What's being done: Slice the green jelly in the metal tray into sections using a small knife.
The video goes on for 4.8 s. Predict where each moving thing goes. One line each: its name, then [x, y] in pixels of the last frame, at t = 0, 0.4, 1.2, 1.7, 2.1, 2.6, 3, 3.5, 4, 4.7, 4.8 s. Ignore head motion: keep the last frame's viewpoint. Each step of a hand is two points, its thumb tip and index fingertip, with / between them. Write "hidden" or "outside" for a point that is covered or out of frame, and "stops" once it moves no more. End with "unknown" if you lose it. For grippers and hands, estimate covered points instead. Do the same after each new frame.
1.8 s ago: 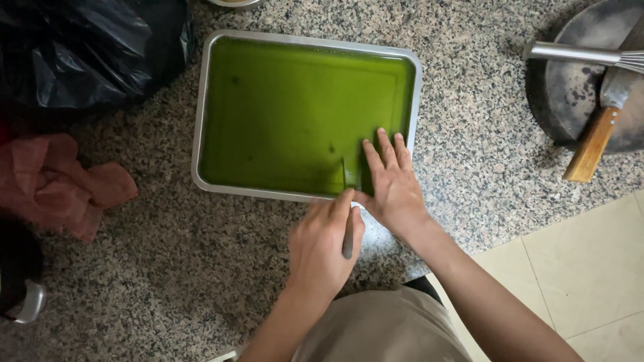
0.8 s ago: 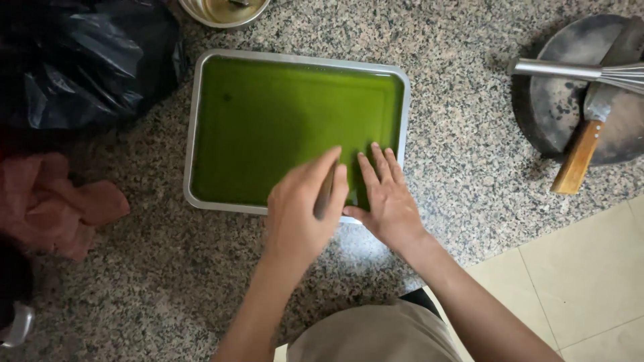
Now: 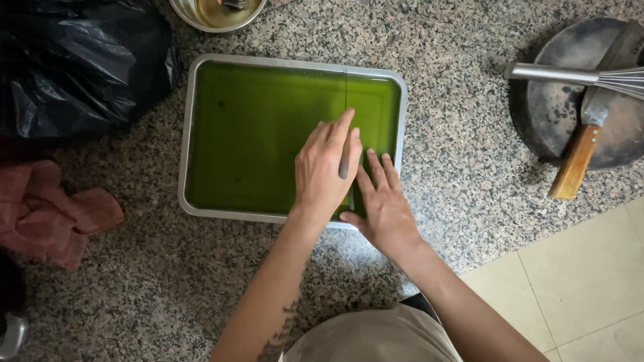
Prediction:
small knife with dark handle: [346, 125] [347, 129] [345, 164] [341, 205] [340, 239] [340, 257] [327, 196] [348, 129] [349, 132] [345, 191] [345, 199]
left hand: [357, 131]/[353, 110] [358, 136]/[353, 116] [354, 169]/[350, 150] [351, 207]/[346, 190] [345, 239]/[351, 231] [348, 255]/[340, 248] [343, 184]/[338, 163] [360, 134]/[356, 113] [360, 140]/[355, 121] [355, 196]/[351, 175] [354, 202]/[350, 183]
right hand: [341, 220]/[355, 167] [340, 220]/[354, 166] [347, 217]/[356, 166] [358, 217]/[356, 166] [344, 218]/[356, 162] [340, 218]/[357, 162] [345, 224]/[357, 163] [345, 220]/[356, 165] [344, 219]/[355, 164] [363, 216]/[358, 165] [362, 218]/[358, 167]

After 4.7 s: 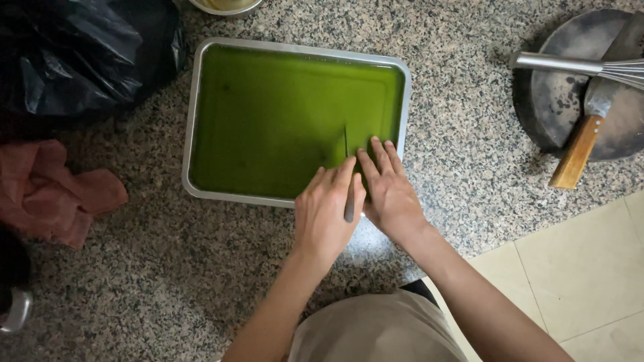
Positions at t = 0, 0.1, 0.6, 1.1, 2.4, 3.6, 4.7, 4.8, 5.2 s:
small knife with dark handle: [348, 173] [347, 181] [345, 222] [343, 236] [357, 109] [352, 201] [339, 208] [340, 183] [359, 114]
left hand: [358, 178]/[354, 158] [357, 184]/[353, 165] [350, 225]/[358, 211] [352, 234]/[345, 228] [368, 116]/[363, 95] [362, 203]/[357, 184] [354, 198]/[352, 182] [358, 170]/[353, 148] [370, 120]/[366, 98]
right hand: [364, 202]/[361, 151] [364, 204]/[361, 152] [347, 203]/[362, 149] [347, 202]/[362, 146] [346, 202]/[361, 147] [362, 203]/[363, 153] [350, 204]/[366, 147] stops

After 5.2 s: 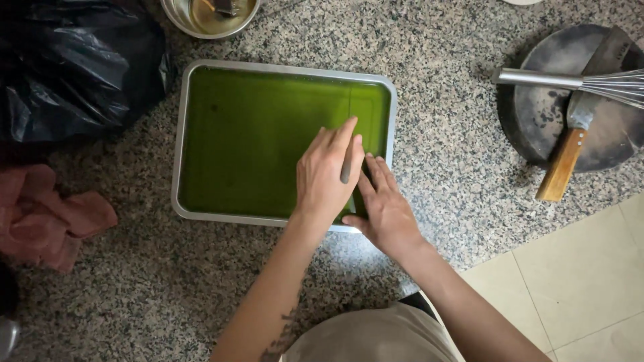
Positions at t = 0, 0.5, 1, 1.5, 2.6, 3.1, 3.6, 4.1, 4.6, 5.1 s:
small knife with dark handle: [348, 134] [351, 131] [351, 151] [348, 187] [346, 261] [322, 246] [321, 175] [347, 120] stops
left hand: [360, 139]/[355, 118] [362, 137]/[357, 118] [360, 154]/[354, 137] [358, 191]/[351, 171] [353, 261]/[348, 255] [338, 233]/[335, 213] [337, 163]/[331, 140] [357, 126]/[352, 105] [361, 124]/[356, 103] [363, 126]/[358, 106]
right hand: [344, 224]/[355, 168] [344, 221]/[354, 166] [347, 221]/[357, 160] [360, 215]/[355, 168] [345, 219]/[356, 164] [341, 219]/[352, 164] [347, 217]/[352, 160] stops

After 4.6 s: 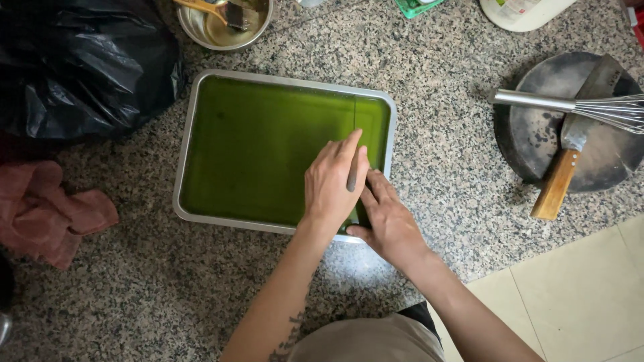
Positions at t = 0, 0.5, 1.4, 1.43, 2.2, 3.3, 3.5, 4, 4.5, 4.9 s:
small knife with dark handle: [354, 144] [355, 145] [350, 195] [351, 196] [347, 256] [351, 179] [361, 154] [361, 150] [360, 160] [355, 192]
left hand: [365, 149]/[360, 130] [366, 152]/[362, 132] [361, 200]/[356, 181] [360, 202]/[355, 183] [355, 258]/[362, 248] [364, 173]/[359, 152] [373, 161]/[369, 139] [373, 158]/[368, 137] [370, 168]/[365, 148] [364, 198]/[360, 179]

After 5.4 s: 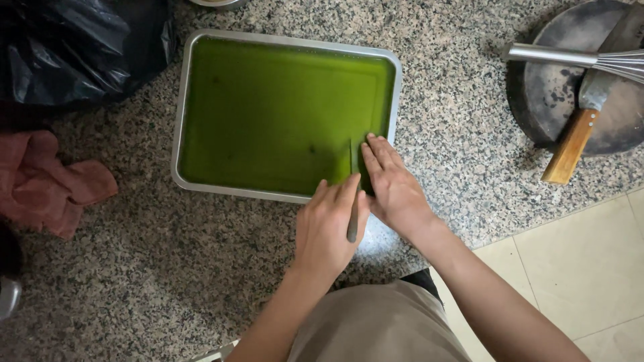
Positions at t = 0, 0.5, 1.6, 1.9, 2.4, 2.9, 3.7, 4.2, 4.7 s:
small knife with dark handle: [353, 190] [352, 218] [360, 121] [365, 105] [368, 102] [366, 101] [359, 155] [356, 200] [354, 231]
left hand: [365, 195]/[360, 176] [358, 217]/[367, 208] [373, 120]/[369, 98] [377, 111]/[371, 90] [379, 108]/[375, 85] [376, 108]/[372, 88] [370, 159]/[367, 139] [368, 202]/[361, 183] [362, 230]/[358, 212]
right hand: [367, 198]/[365, 147] [354, 197]/[365, 142] [356, 200]/[364, 149] [356, 201]/[365, 149] [355, 198]/[364, 151] [355, 198]/[364, 150] [365, 195]/[365, 148] [366, 202]/[366, 149] [352, 200]/[364, 147]

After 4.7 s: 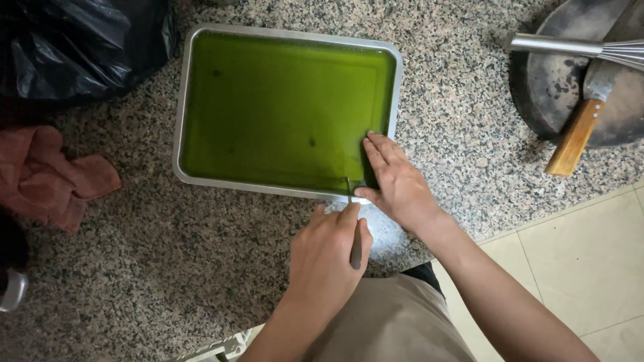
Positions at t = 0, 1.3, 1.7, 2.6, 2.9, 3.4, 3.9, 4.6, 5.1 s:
small knife with dark handle: [354, 224] [369, 98] [370, 98] [365, 138] [362, 162] [357, 200] [356, 225] [361, 119] [372, 94]
left hand: [362, 223]/[358, 206] [381, 104]/[378, 82] [380, 105]/[376, 84] [374, 143]/[370, 124] [372, 164]/[369, 145] [368, 201]/[364, 183] [364, 223]/[358, 218] [374, 109]/[369, 87] [384, 100]/[380, 80]
right hand: [354, 194]/[366, 140] [356, 196]/[366, 145] [355, 194]/[364, 143] [365, 189]/[367, 141] [370, 179]/[368, 146] [366, 192]/[368, 146] [361, 187]/[368, 140] [361, 195]/[372, 143] [360, 193]/[371, 141]

